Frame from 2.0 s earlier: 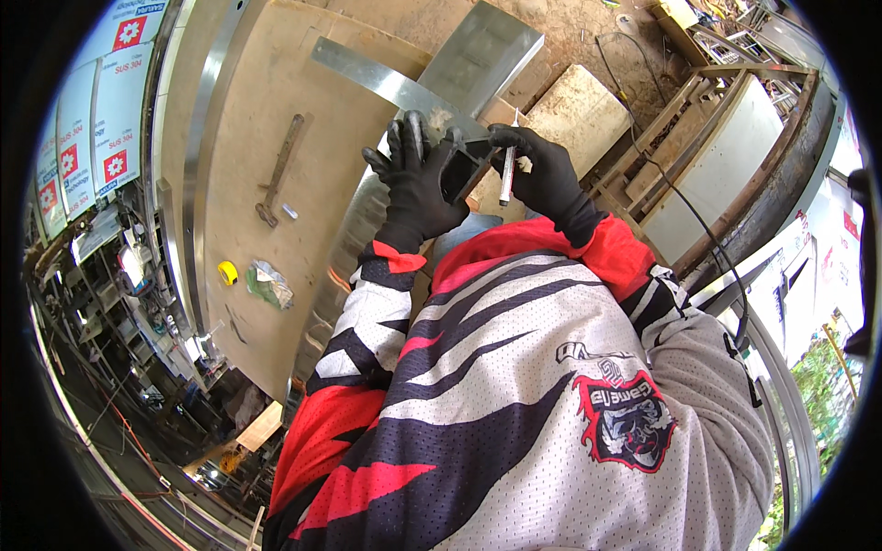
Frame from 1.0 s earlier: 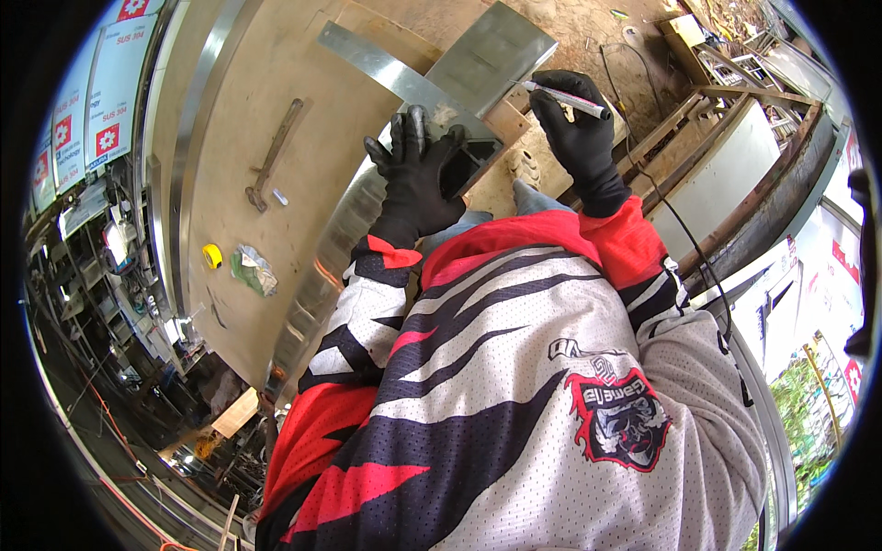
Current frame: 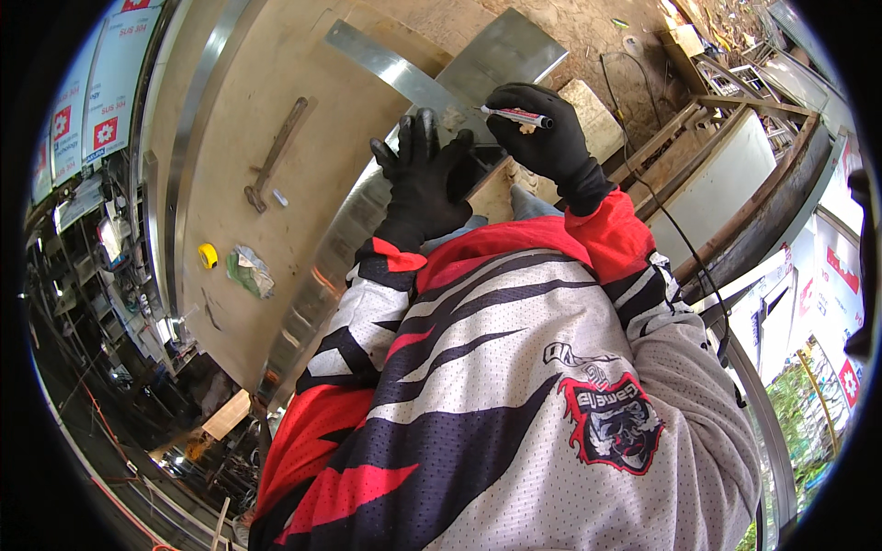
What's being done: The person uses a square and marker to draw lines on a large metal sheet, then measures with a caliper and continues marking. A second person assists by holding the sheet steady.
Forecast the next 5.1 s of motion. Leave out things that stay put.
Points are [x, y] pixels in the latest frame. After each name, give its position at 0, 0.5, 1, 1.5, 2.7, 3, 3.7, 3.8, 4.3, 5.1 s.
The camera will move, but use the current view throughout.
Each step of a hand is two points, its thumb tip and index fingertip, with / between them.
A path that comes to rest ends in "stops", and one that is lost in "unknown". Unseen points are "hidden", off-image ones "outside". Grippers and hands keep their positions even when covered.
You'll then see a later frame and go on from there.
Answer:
steel try square with black handle: [433, 95] [433, 96] [434, 96] [418, 132] [297, 350] [293, 334] [286, 321] stops
red and white marker pen: [518, 116] [507, 111] [528, 124] [553, 190] [292, 339] [271, 323] [309, 320] [308, 321] [305, 320] [306, 338]
left hand: [462, 202]/[467, 135] [461, 200]/[469, 135] [463, 201]/[469, 136] [439, 222]/[422, 181] [339, 372]/[309, 360] [330, 368]/[310, 349] [320, 360]/[301, 332] [319, 359]/[301, 332] unknown
right hand: [495, 123]/[494, 101] [487, 119]/[485, 97] [514, 141]/[510, 126] [549, 211]/[537, 197] [297, 346]/[287, 339] [274, 332]/[265, 324] [300, 316]/[288, 307] [301, 315]/[287, 311] [296, 316]/[285, 312] [298, 340]/[293, 330]

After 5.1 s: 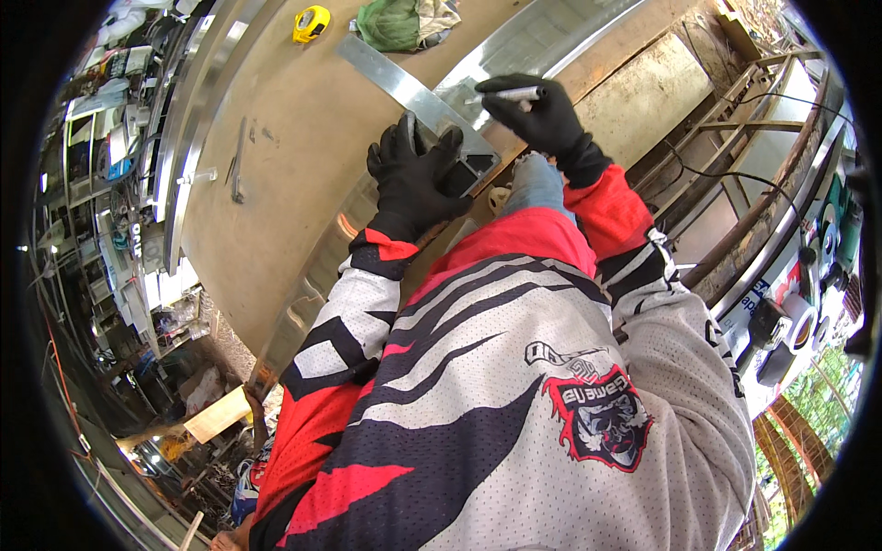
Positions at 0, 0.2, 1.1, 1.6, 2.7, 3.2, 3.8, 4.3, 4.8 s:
steel try square with black handle: [431, 112] [432, 110] [431, 112] [414, 133] [262, 339] [279, 342] [283, 332] stops
red and white marker pen: [511, 95] [502, 106] [531, 98] [549, 94] [262, 331] [277, 343] [298, 347] [297, 346] [294, 339]
left hand: [464, 204]/[459, 133] [464, 204]/[459, 132] [465, 203]/[458, 136] [459, 216]/[440, 187] [285, 380]/[276, 366] [306, 377]/[296, 361] [314, 370]/[295, 343] stops
right hand: [490, 101]/[484, 82] [483, 119]/[478, 99] [535, 178]/[529, 166] [530, 108]/[509, 93] [268, 332]/[253, 328] [281, 345]/[270, 341] [299, 348]/[290, 342] [297, 346]/[289, 339] [296, 337]/[285, 331]

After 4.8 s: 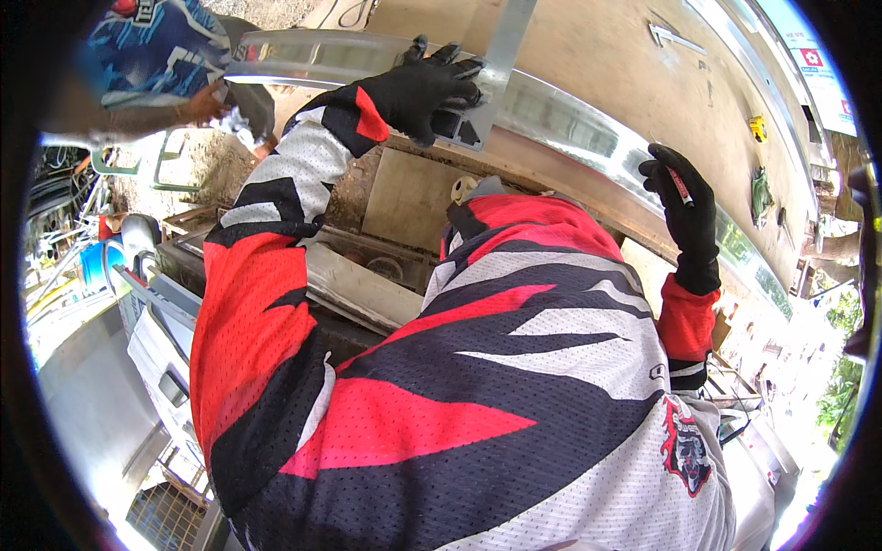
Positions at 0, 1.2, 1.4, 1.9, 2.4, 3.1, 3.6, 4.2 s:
steel try square with black handle: [498, 69] [500, 69] [498, 67] [499, 69] [499, 66] outside [523, 4] [577, 14]
red and white marker pen: [678, 183] [546, 110] [543, 110] [515, 164] [642, 172] [676, 214] [754, 235] hidden
small whitish marker cap: [785, 240] [785, 240] [785, 240] [785, 240] [785, 240] [785, 240] [785, 240] [766, 246]
left hand: [419, 134]/[475, 93] [425, 140]/[475, 102] [426, 138]/[477, 100] [431, 137]/[478, 102] [444, 143]/[455, 106] [584, 36]/[568, 29] [553, 40]/[539, 18] [541, 107]/[510, 83]
right hand: [657, 172]/[652, 148] [526, 108]/[530, 95] [524, 109]/[528, 97] [503, 166]/[501, 150] [619, 163]/[619, 149] [668, 203]/[680, 181] [752, 224]/[757, 217] [758, 236]/[762, 235]

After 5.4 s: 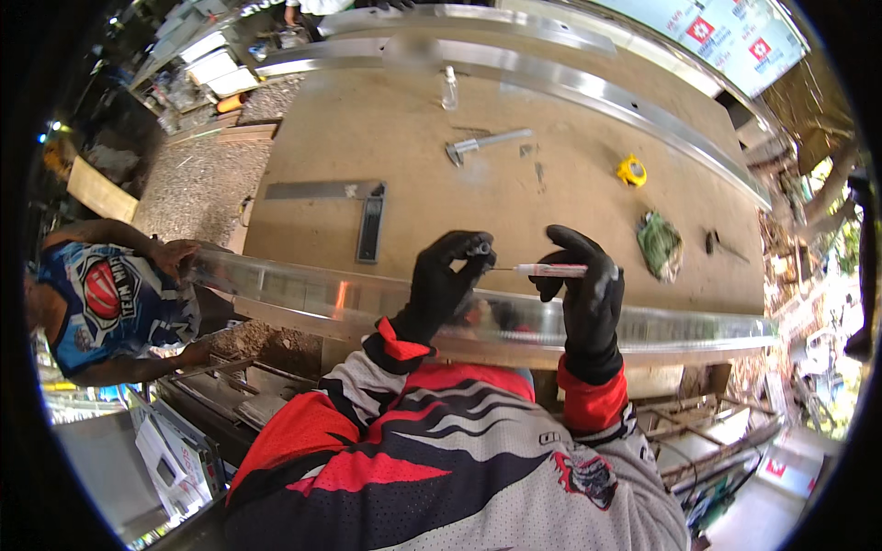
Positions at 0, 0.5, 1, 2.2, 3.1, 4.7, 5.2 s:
red and white marker pen: [549, 270] [504, 306] [583, 366] [457, 318] [454, 212] stops
small whitish marker cap: [478, 249] [465, 300] hidden hidden hidden hidden hidden
steel vernier caliper: [482, 143] [482, 143] [482, 143] [482, 143] [482, 143] [489, 151] [470, 167]
left hand: [483, 261]/[484, 243] [456, 305]/[461, 286] [539, 368]/[548, 352] [467, 329]/[478, 317] [440, 239]/[432, 211] [470, 166]/[459, 153] [459, 182]/[451, 165]
right hand: [583, 257]/[552, 238] [493, 299]/[481, 291] [612, 381]/[586, 337] [495, 271]/[487, 262] [465, 350]/[477, 341] [476, 305]/[476, 275] [494, 243]/[495, 213]

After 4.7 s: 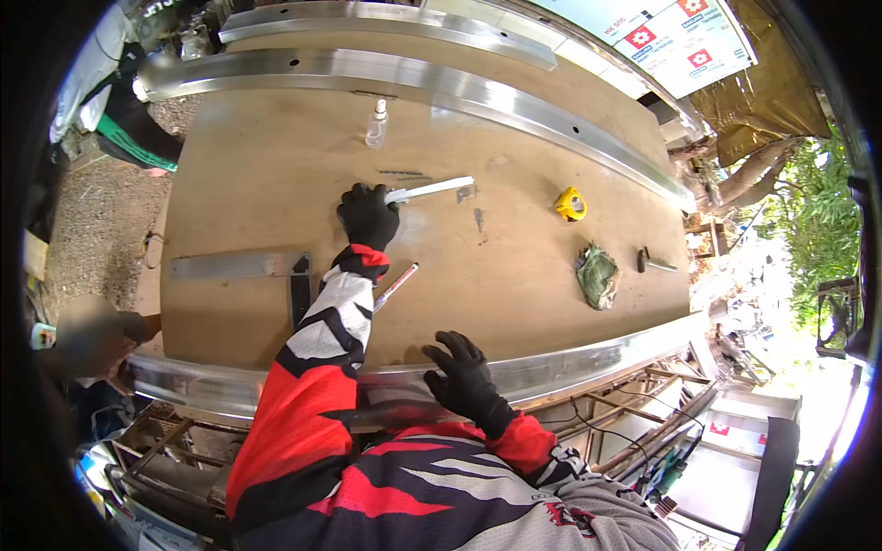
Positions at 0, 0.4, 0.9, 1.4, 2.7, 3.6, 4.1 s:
steel vernier caliper: [420, 190] [410, 232] [452, 402] [474, 447] [276, 450] [263, 511] [276, 482]
left hand: [396, 204]/[382, 189] [394, 242]/[382, 221] [442, 398]/[436, 387] [454, 439]/[449, 435] [247, 442]/[257, 422] [230, 502]/[240, 479] [237, 483]/[254, 452]
right hand: [429, 372]/[425, 344] [451, 327]/[452, 300] [463, 379]/[461, 375] [477, 421]/[473, 418] [319, 427]/[323, 399] [311, 482]/[304, 485] [339, 455]/[327, 441]

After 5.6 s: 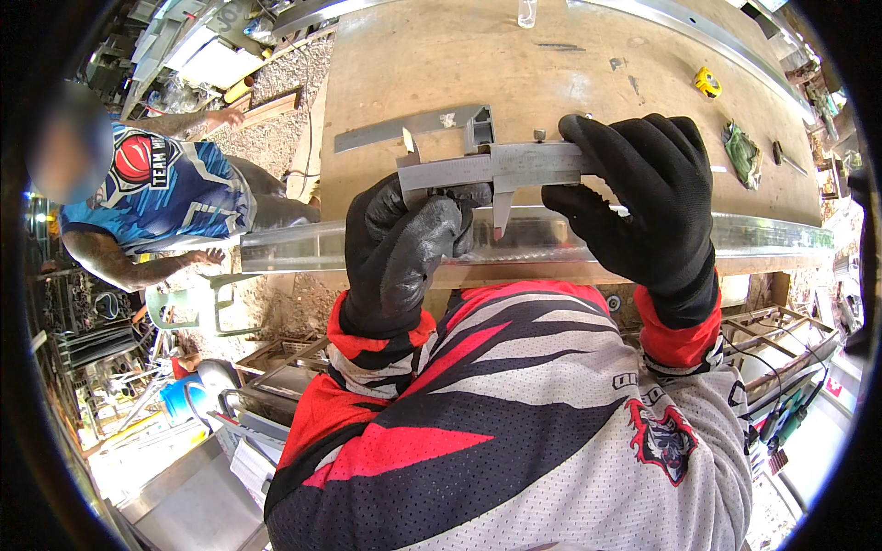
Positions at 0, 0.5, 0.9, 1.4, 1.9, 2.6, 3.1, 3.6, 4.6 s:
steel vernier caliper: [510, 165] [507, 169] [443, 216] [392, 256] [427, 274] [455, 286] [478, 272] [546, 249] [419, 283]
left hand: [438, 206]/[474, 185] [424, 216]/[460, 191] [369, 265]/[410, 231] [323, 286]/[358, 256] [354, 271]/[368, 258] [431, 281]/[437, 276] [450, 270]/[452, 253] [526, 258]/[520, 248] [412, 312]/[424, 292]
right hand: [560, 196]/[572, 125] [564, 199]/[568, 124] [518, 237]/[514, 165] [458, 274]/[442, 213] [450, 300]/[439, 263] [466, 288]/[489, 290] [499, 276]/[512, 274] [553, 265]/[555, 259] [539, 207]/[517, 178]

